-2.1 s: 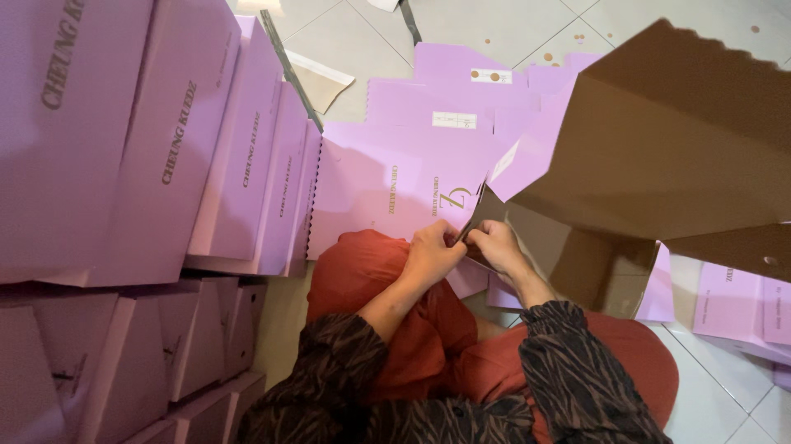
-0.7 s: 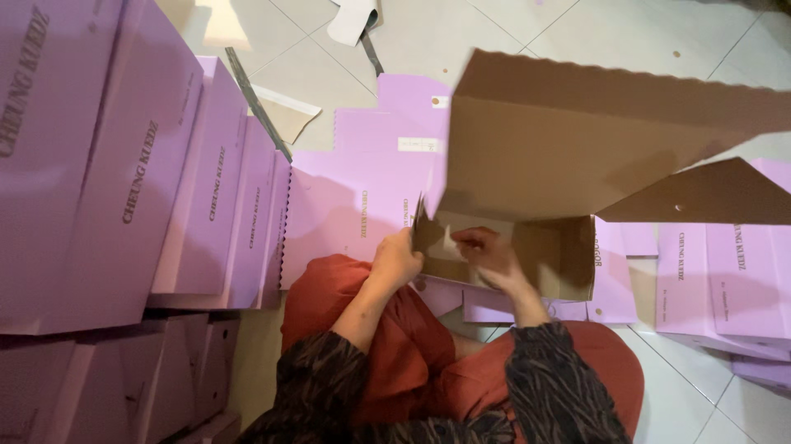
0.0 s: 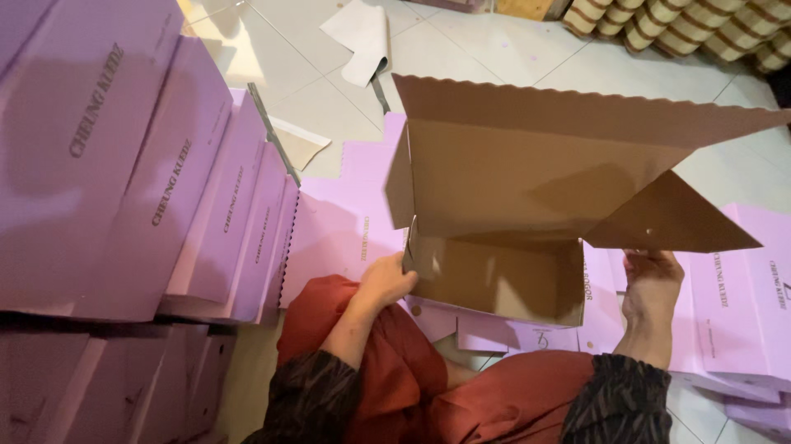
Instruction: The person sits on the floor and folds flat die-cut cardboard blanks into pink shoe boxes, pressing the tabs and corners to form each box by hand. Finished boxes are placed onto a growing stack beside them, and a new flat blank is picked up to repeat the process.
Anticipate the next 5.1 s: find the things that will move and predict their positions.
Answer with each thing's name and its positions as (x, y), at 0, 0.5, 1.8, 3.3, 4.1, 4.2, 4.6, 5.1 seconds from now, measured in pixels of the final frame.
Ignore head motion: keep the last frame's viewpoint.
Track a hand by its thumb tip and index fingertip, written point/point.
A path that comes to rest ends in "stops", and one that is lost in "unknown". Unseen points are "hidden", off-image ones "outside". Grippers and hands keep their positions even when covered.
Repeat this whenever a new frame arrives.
pink shoe box: (507, 222) (494, 229) (493, 240) (495, 235) (494, 233) (494, 247) (511, 256) (504, 247)
left hand: (407, 270)/(404, 263) (385, 197)/(387, 149) (408, 264)/(436, 230) (426, 259)/(433, 215) (431, 248)/(409, 165) (428, 248)/(405, 161) (421, 204)/(414, 187) (419, 202)/(407, 176)
right hand: (642, 245)/(643, 236) (614, 244)/(621, 216) (575, 242)/(582, 224) (604, 248)/(623, 217) (606, 232)/(616, 221) (609, 235)/(613, 235) (626, 250)/(611, 236) (611, 235)/(610, 222)

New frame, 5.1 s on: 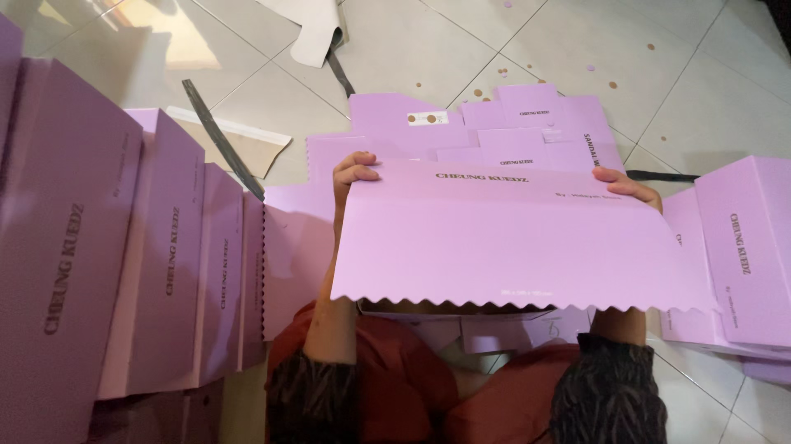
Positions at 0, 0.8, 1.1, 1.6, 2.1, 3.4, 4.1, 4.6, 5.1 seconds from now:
pink shoe box: (501, 241) (505, 239) (502, 233) (423, 221) (405, 236) (479, 210) (473, 251) (461, 258) (460, 270)
left hand: (395, 209)/(377, 179) (390, 194)/(383, 167) (403, 200)/(381, 154) (506, 304)/(480, 238) (537, 286)/(529, 272) (369, 229)/(359, 196) (385, 211)/(365, 210) (389, 218)/(363, 243) (433, 280)/(396, 249)
right hand: (617, 206)/(614, 191) (649, 201)/(643, 193) (618, 204)/(628, 206) (541, 211)/(559, 221) (516, 275)/(526, 251) (603, 245)/(589, 210) (587, 220)/(580, 221) (570, 220)/(557, 206) (578, 221)/(558, 223)

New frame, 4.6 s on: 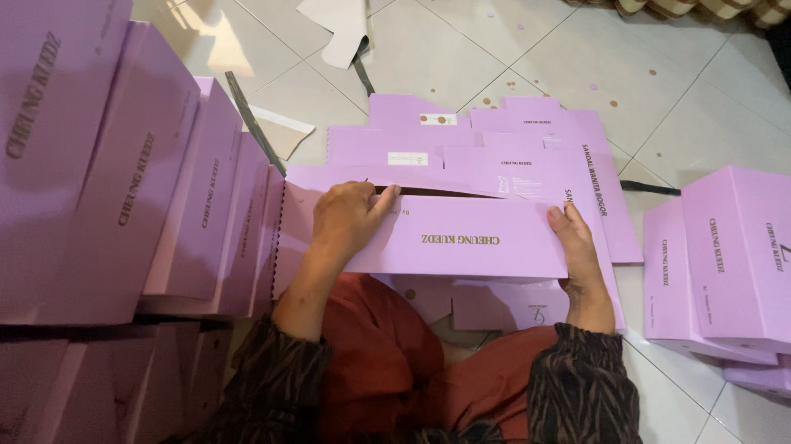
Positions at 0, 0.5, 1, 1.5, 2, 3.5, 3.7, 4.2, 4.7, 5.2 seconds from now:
pink shoe box: (455, 234) (452, 244) (460, 133) (457, 167) (487, 228) (455, 235) (456, 237) (454, 237) (457, 233) (459, 233)
left hand: (394, 190)/(370, 212) (426, 243)/(398, 218) (431, 178)/(420, 184) (498, 189)/(481, 194) (390, 168)/(376, 144) (370, 230)/(376, 198) (380, 206)/(368, 196) (369, 190)/(375, 180) (370, 188)/(371, 181) (371, 190)/(368, 185)
right hand: (554, 208)/(546, 199) (561, 210)/(546, 213) (499, 244)/(525, 183) (496, 247)/(554, 191) (592, 214)/(600, 188) (555, 223)/(577, 211) (551, 224)/(571, 208) (552, 246)/(562, 207) (535, 258)/(543, 239) (531, 265)/(533, 251)

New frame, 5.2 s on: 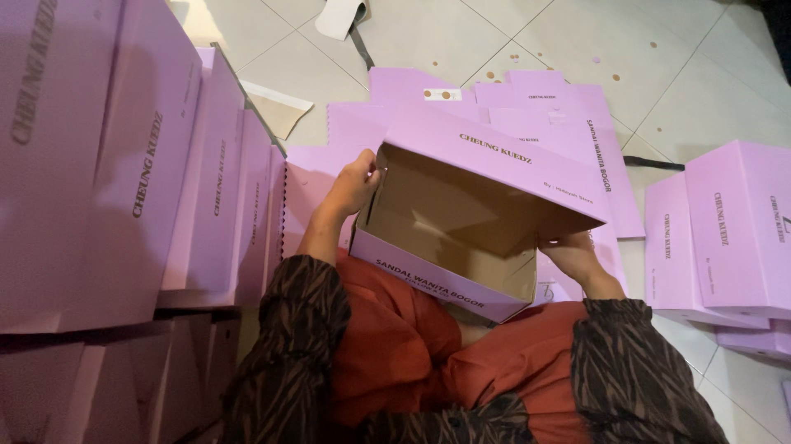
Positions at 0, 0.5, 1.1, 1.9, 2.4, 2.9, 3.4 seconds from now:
pink shoe box: (467, 212) (462, 232) (451, 241) (447, 217) (451, 199) (464, 197) (449, 198)
left hand: (378, 170)/(374, 165) (381, 175)/(388, 153) (380, 185)/(383, 172) (369, 181)/(354, 171) (353, 194)/(360, 182) (375, 206)/(373, 189) (375, 183)/(374, 199)
right hand: (537, 243)/(539, 228) (534, 247)/(529, 243) (557, 255)/(576, 203) (486, 270)/(501, 219) (492, 242)/(513, 203) (491, 255)/(532, 195) (488, 253)/(506, 205)

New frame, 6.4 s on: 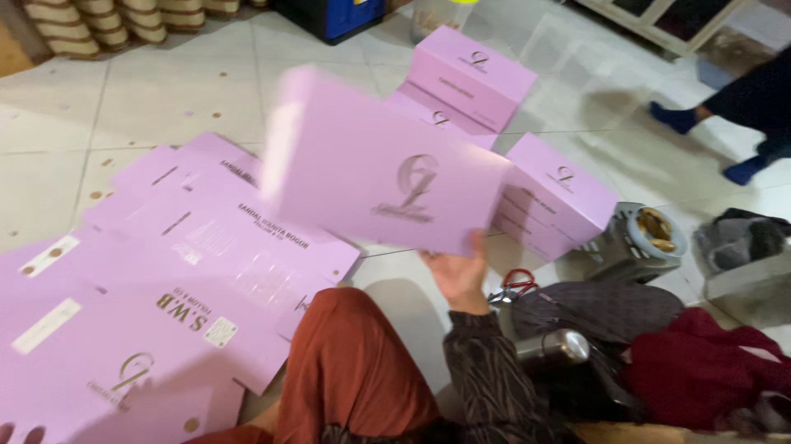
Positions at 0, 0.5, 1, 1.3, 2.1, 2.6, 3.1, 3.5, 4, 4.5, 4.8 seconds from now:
pink shoe box: (383, 166) (495, 227) (457, 260) (459, 255) (455, 248) (431, 261) (345, 320) stops
right hand: (475, 237)/(450, 223) (525, 283)/(506, 273) (512, 291)/(497, 289) (511, 282)/(526, 300) (453, 269)/(465, 243) (415, 248)/(421, 213) (254, 358)/(206, 340) (266, 374)/(214, 349) (263, 378)/(248, 366) (246, 361)/(248, 362) (249, 346)/(245, 347)

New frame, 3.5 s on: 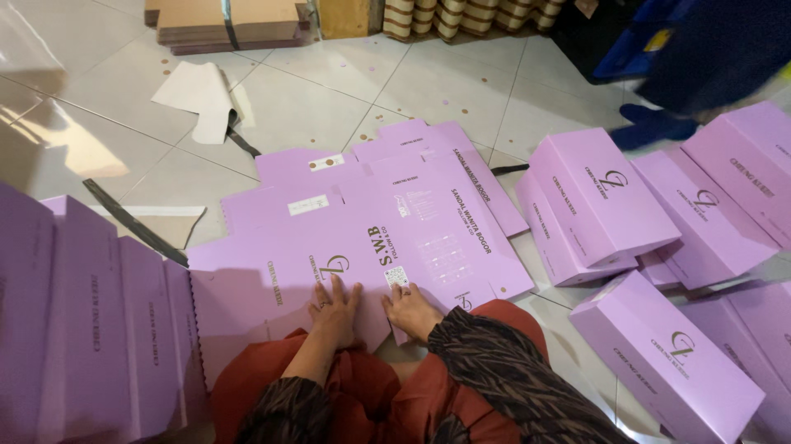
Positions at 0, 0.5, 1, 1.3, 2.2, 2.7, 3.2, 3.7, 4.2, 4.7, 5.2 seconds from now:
flat pink die-cut box blank: (373, 249) (373, 249) (373, 249) (373, 249) (374, 193) (380, 155) (457, 112) (366, 226) (361, 237) (325, 245) (351, 235)
left hand: (361, 343)/(356, 282) (367, 323)/(353, 282) (361, 304)/(359, 283) (360, 301)/(365, 287) (420, 257)/(353, 202) (390, 173)/(383, 154) (362, 168)/(397, 126) (368, 267)/(378, 261) (363, 299)/(368, 295) (368, 294)/(355, 281) (371, 292)/(360, 275)
right hand: (407, 338)/(385, 292) (402, 339)/(397, 322) (400, 317)/(400, 318) (408, 307)/(405, 305) (454, 189)/(460, 189) (400, 251)/(405, 210) (415, 320)/(396, 315) (421, 295)/(412, 273) (422, 281)/(425, 280) (414, 270)/(412, 244) (413, 287)/(418, 247)

